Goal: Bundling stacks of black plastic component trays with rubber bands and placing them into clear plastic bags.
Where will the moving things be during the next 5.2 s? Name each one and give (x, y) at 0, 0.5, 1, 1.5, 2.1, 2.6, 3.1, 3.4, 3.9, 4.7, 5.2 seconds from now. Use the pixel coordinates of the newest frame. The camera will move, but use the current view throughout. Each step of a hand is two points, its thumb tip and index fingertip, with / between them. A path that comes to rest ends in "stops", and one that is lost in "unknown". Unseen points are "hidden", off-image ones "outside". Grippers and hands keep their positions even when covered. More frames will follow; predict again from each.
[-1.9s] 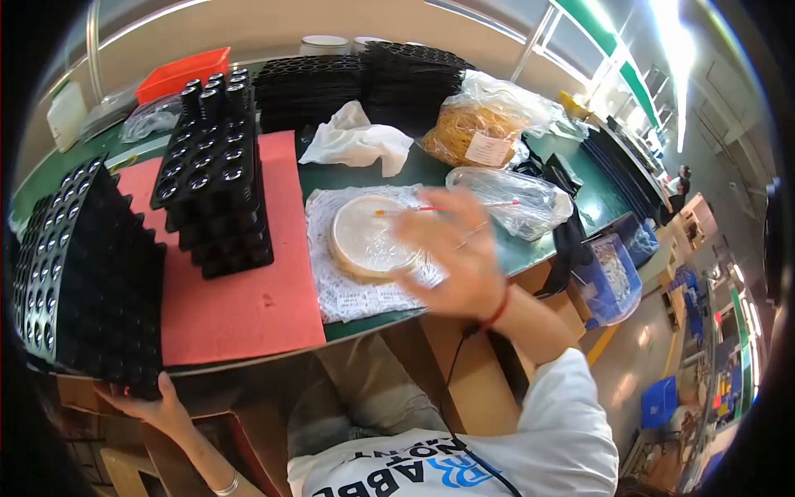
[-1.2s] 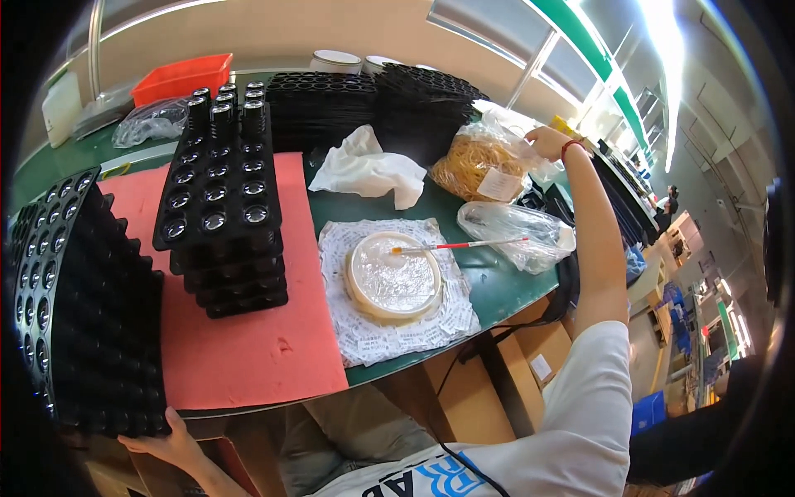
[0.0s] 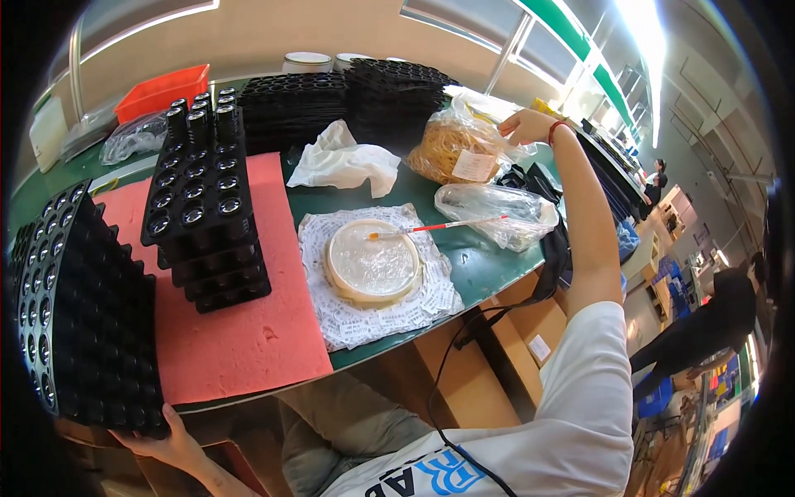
stack of filled black trays: (84, 311) (85, 312) (86, 320) (85, 352) (84, 379) stops
yellow rubber band: hidden hidden (515, 85) (504, 62) (160, 384) outside (113, 413) (179, 490) hidden hidden (108, 426)
left hand: (155, 399)/(107, 418) (154, 400)/(107, 421) (165, 398)/(110, 431) (176, 410)/(108, 442) (221, 456)/(153, 453) outside outside outside unknown
right hand: (512, 142)/(501, 129) (517, 124)/(508, 110) (527, 94)/(527, 76) (518, 81)/(516, 38) (217, 345)/(175, 347) (175, 448)/(160, 465) unknown

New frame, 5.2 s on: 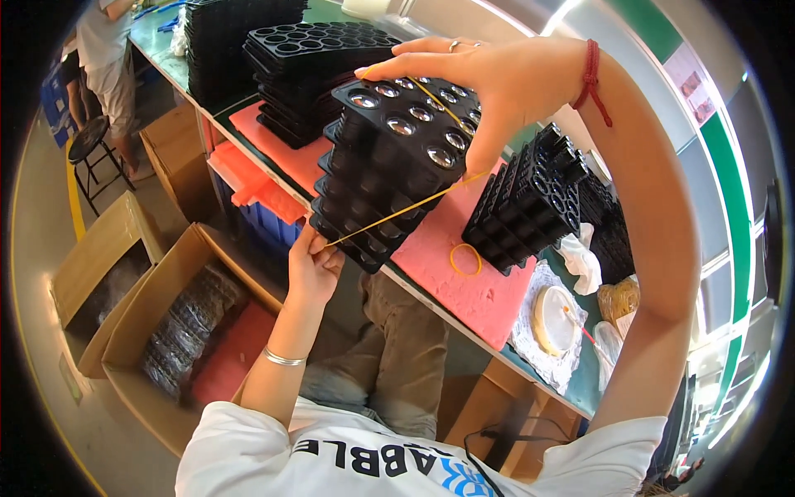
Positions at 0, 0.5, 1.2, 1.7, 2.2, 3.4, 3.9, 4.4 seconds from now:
stack of filled black trays: (388, 168) (388, 168) (399, 167) (368, 140) (369, 138) (394, 134) (401, 134) (414, 140)
yellow rubber band: (404, 210) (441, 205) (479, 163) stops
left hand: (309, 219)/(311, 235) (350, 243)/(354, 248) (342, 270)/(348, 279) (328, 237)/(336, 255) (300, 214)/(312, 232) (328, 213)/(323, 206) (350, 231)/(338, 222) (383, 247)/(362, 228)
right hand: (481, 168)/(372, 75) (466, 183)/(380, 72) (353, 99)/(381, 81) (471, 228)/(491, 236) (371, 270)/(409, 259) (399, 247)/(422, 248) (411, 237)/(439, 239) (429, 226)/(447, 229)

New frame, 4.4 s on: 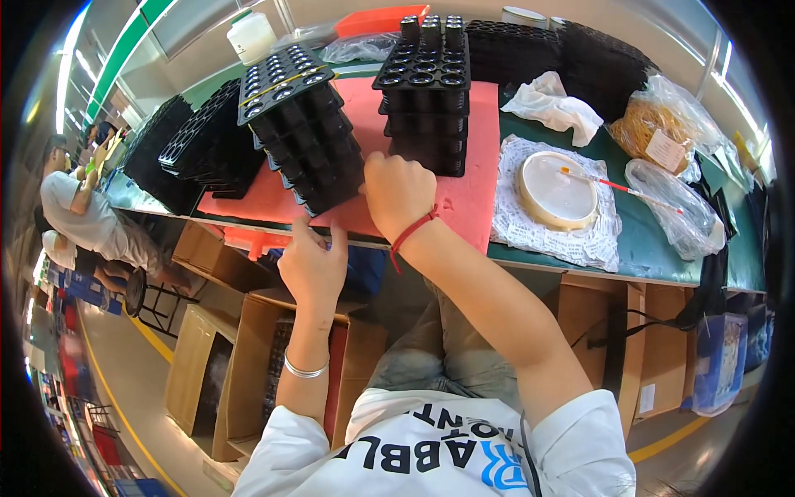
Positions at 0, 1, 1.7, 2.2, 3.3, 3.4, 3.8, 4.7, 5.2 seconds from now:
left hand: (333, 225)/(311, 220) (270, 195)/(271, 191) (286, 153)/(270, 135) (272, 177)/(258, 161) (267, 209)/(250, 184) (268, 210)/(249, 184) (254, 207)/(251, 187) (260, 187)/(261, 161) (262, 200)/(260, 175)
right hand: (365, 182)/(380, 174) (353, 208)/(377, 197) (339, 213)/(367, 203) (351, 209)/(363, 209) (391, 203)/(395, 204) (394, 200)/(396, 202) (384, 181)/(389, 185) (356, 238)/(377, 194) (342, 240)/(371, 178)

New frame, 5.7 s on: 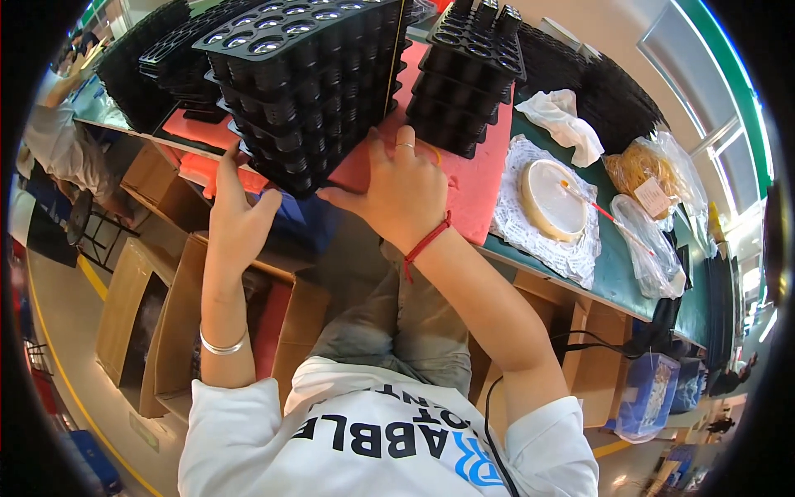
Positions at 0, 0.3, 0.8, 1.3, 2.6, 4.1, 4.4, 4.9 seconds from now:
yellow rubber band: (426, 153) (411, 175) (381, 221) (345, 278) (369, 219) (411, 169) (428, 167) (248, 108)
left hand: (267, 190)/(243, 140) (260, 213)/(229, 174) (390, 305)/(390, 280) (323, 296)/(335, 294) (316, 199)/(335, 217) (282, 189)/(296, 204) (331, 202)/(324, 213) (311, 222)/(311, 215)
right hand: (340, 190)/(388, 135) (409, 171)/(423, 153) (433, 171)/(434, 167) (381, 263)/(350, 258) (346, 194)/(333, 189) (381, 73)/(252, 20) (381, 81)/(251, 19) (228, 37)/(246, 8)

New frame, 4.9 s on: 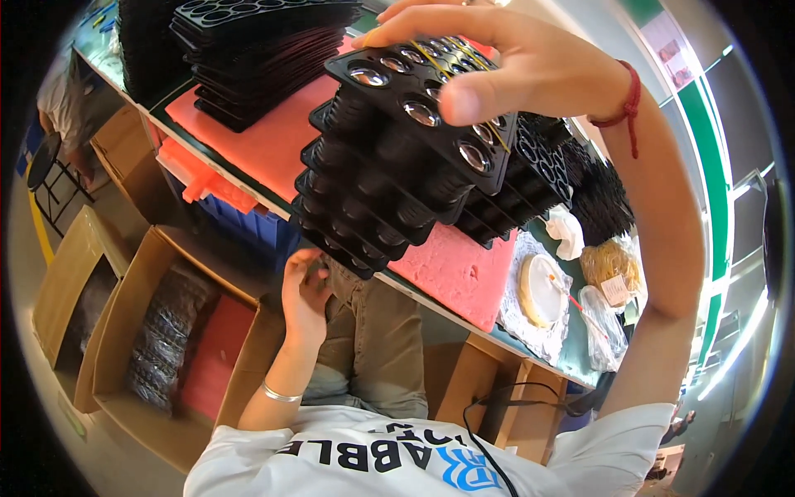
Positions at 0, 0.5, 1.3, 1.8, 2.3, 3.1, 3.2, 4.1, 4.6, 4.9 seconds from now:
clear plastic bag: (601, 329) (601, 329) (601, 329) (600, 334) (644, 330) (405, 367) (390, 365) (398, 358) (400, 367) (395, 369)
left hand: (312, 268)/(312, 260) (352, 306)/(354, 311) (348, 334)/(349, 324) (348, 329)/(349, 321) (349, 329)/(350, 323) (349, 342)/(363, 328) (347, 331)/(345, 324) (326, 325)/(332, 312) (357, 345)/(357, 330) (354, 339)/(353, 329)
right hand: (448, 113)/(383, 26) (622, 39)/(538, 43) (615, 330)/(617, 326) (620, 347)/(622, 348) (667, 350)/(669, 354) (458, 399)/(463, 399) (444, 393)/(451, 385) (463, 379)/(467, 367) (440, 374)/(451, 361) (440, 369)/(449, 362)

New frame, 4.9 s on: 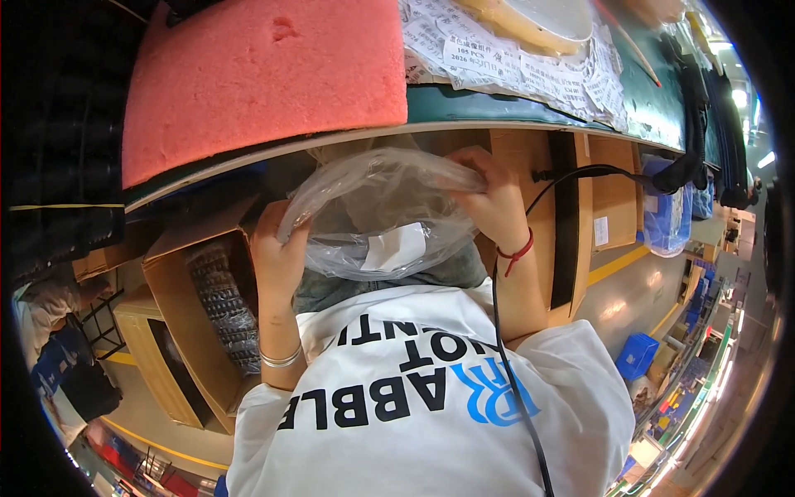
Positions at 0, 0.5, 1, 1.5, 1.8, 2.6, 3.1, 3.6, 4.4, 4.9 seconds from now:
clear plastic bag: (383, 214) (381, 210) (381, 203) (383, 205) (389, 213) (391, 197) (378, 194) (384, 195) stops
left hand: (306, 215)/(298, 203) (299, 213)/(293, 212) (307, 212)/(292, 195) (307, 216)/(295, 214) (317, 216)/(306, 216) (324, 216)/(301, 199) (294, 196)/(286, 178) (321, 227)/(296, 212) (382, 217)/(367, 176) (370, 215)/(356, 196)
right hand: (443, 182)/(454, 162) (446, 177)/(458, 154) (454, 187)/(458, 154) (449, 179)/(465, 151) (456, 188)/(472, 162) (464, 167)/(489, 133) (464, 155)/(469, 141) (466, 164)/(465, 148) (415, 203)/(416, 174) (420, 221)/(418, 163)

